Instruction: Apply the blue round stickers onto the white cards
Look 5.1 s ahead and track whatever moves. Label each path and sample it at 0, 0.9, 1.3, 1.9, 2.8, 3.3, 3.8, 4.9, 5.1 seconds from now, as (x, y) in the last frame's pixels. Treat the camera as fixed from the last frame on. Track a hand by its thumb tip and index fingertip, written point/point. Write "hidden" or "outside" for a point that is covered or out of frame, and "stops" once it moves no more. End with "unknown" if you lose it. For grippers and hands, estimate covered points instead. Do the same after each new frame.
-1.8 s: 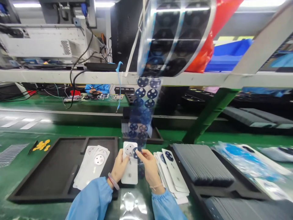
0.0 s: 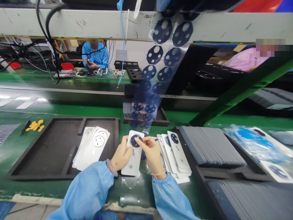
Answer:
white phone back card: (133, 155) (132, 155) (133, 159) (135, 157) (129, 146) (175, 145) (178, 150) stops
white phone back card: (93, 150) (93, 150) (93, 150) (93, 150) (93, 150) (93, 150) (93, 146) (99, 151) (101, 148)
blue round sticker: (136, 141) (135, 141) (136, 143) (137, 143) (128, 134) (171, 133) (173, 136) stops
left hand: (133, 145)/(133, 139) (133, 144)/(131, 141) (138, 147)/(132, 143) (135, 147)/(134, 143) (130, 140)/(125, 136) (106, 129)/(98, 124) (101, 134)/(93, 125) (109, 142)/(104, 140) (105, 134)/(101, 133)
right hand: (137, 139)/(140, 142) (135, 140)/(145, 136) (140, 138)/(138, 141) (135, 139)/(135, 139) (124, 154)/(136, 131) (169, 148)/(171, 138) (128, 156)/(128, 139) (136, 152)/(133, 152) (137, 152)/(132, 155)

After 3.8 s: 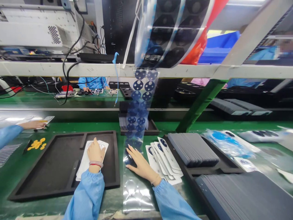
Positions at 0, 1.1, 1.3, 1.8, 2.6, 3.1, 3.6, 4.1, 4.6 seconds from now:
white phone back card: (95, 159) (103, 160) (104, 158) (112, 153) (132, 161) stops
blue round sticker: hidden (130, 159) (130, 160) (132, 152) (130, 151) stops
left hand: (103, 147)/(95, 138) (111, 151)/(106, 151) (107, 145)/(103, 145) (109, 140)/(109, 140) (126, 148)/(124, 149) (127, 149)/(124, 150) stops
right hand: (128, 165)/(127, 149) (135, 160)/(132, 161) (136, 161)/(132, 163) (131, 151)/(135, 149) (130, 148)/(132, 151) stops

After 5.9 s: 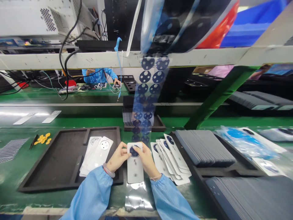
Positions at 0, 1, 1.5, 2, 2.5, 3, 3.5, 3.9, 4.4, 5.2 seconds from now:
white phone back card: (135, 163) (174, 152) (176, 153) stops
white phone back card: (100, 155) (100, 155) (98, 154) (100, 152) (115, 155) (129, 161) (131, 160) (132, 160) (131, 161) (132, 164)
blue round sticker: (135, 151) (170, 142) (172, 144) stops
blue round sticker: hidden hidden hidden hidden (145, 156) (137, 151) (131, 149) (131, 148) (131, 149) (133, 151)
left hand: (133, 152)/(127, 149) (111, 143)/(102, 136) (106, 145)/(100, 136) (104, 137)/(102, 132) (113, 138)/(111, 135) (125, 145)/(123, 142) (127, 145)/(125, 144) (128, 146)/(125, 145) (128, 147)/(125, 145) (133, 152)/(125, 147)
right hand: (133, 147)/(134, 147) (168, 149)/(170, 140) (144, 161)/(142, 148) (146, 157)/(144, 149) (148, 158)/(145, 159) (137, 148)/(138, 141) (131, 146)/(133, 147) (132, 146)/(134, 148) (132, 146)/(134, 148) (131, 147)/(138, 137)

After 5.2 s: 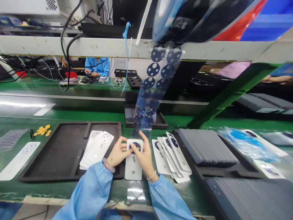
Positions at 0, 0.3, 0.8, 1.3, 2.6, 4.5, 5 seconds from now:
white phone back card: (134, 160) (133, 160) (133, 159) (148, 148) (178, 152) stops
blue round sticker: (135, 147) (134, 146) (133, 144) (145, 137) (174, 142) stops
clear backing strip of blue stickers: (145, 116) (145, 116) (145, 116) (145, 116) (148, 118) (143, 122) (142, 121)
left hand: (135, 148)/(127, 143) (134, 147)/(127, 142) (130, 143)/(126, 140) (125, 139)/(124, 137) (103, 136)/(101, 127) unknown
right hand: (133, 143)/(141, 133) (136, 142)/(135, 135) (129, 148)/(135, 136) (145, 151)/(152, 135) (134, 155)/(132, 144) (130, 169)/(132, 148) (131, 164)/(133, 148)

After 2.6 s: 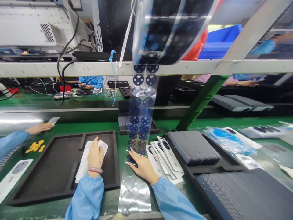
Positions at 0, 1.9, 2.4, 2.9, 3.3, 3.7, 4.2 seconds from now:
clear backing strip of blue stickers: (139, 125) (135, 129) (135, 129) (139, 132) (137, 133) stops
right hand: (130, 162)/(128, 152) (127, 177)/(128, 156) (127, 173)/(129, 156) (127, 171)/(129, 155) (128, 172)/(130, 156) (127, 173)/(129, 156) (131, 169)/(129, 167)

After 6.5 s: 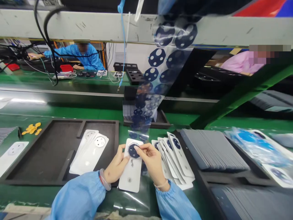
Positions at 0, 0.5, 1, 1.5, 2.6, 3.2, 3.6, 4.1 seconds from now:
white phone back card: (131, 166) (131, 165) (129, 166) (129, 167) (128, 168) (125, 157) (176, 152) (180, 155)
blue round sticker: (134, 150) (134, 151) (133, 151) (133, 151) (131, 152) (125, 145) (172, 141) (177, 142)
left hand: (132, 154)/(129, 149) (132, 155)/(130, 149) (131, 156)/(129, 148) (131, 156)/(129, 149) (130, 152)/(125, 150) (122, 145)/(122, 148) (105, 143)/(95, 139) (104, 147)/(94, 137)
right hand: (136, 147)/(138, 149) (136, 148)/(138, 149) (135, 148)/(137, 150) (134, 148)/(137, 150) (135, 149)/(132, 139) (120, 163)/(127, 140) (170, 146)/(168, 136) (138, 177)/(137, 148)

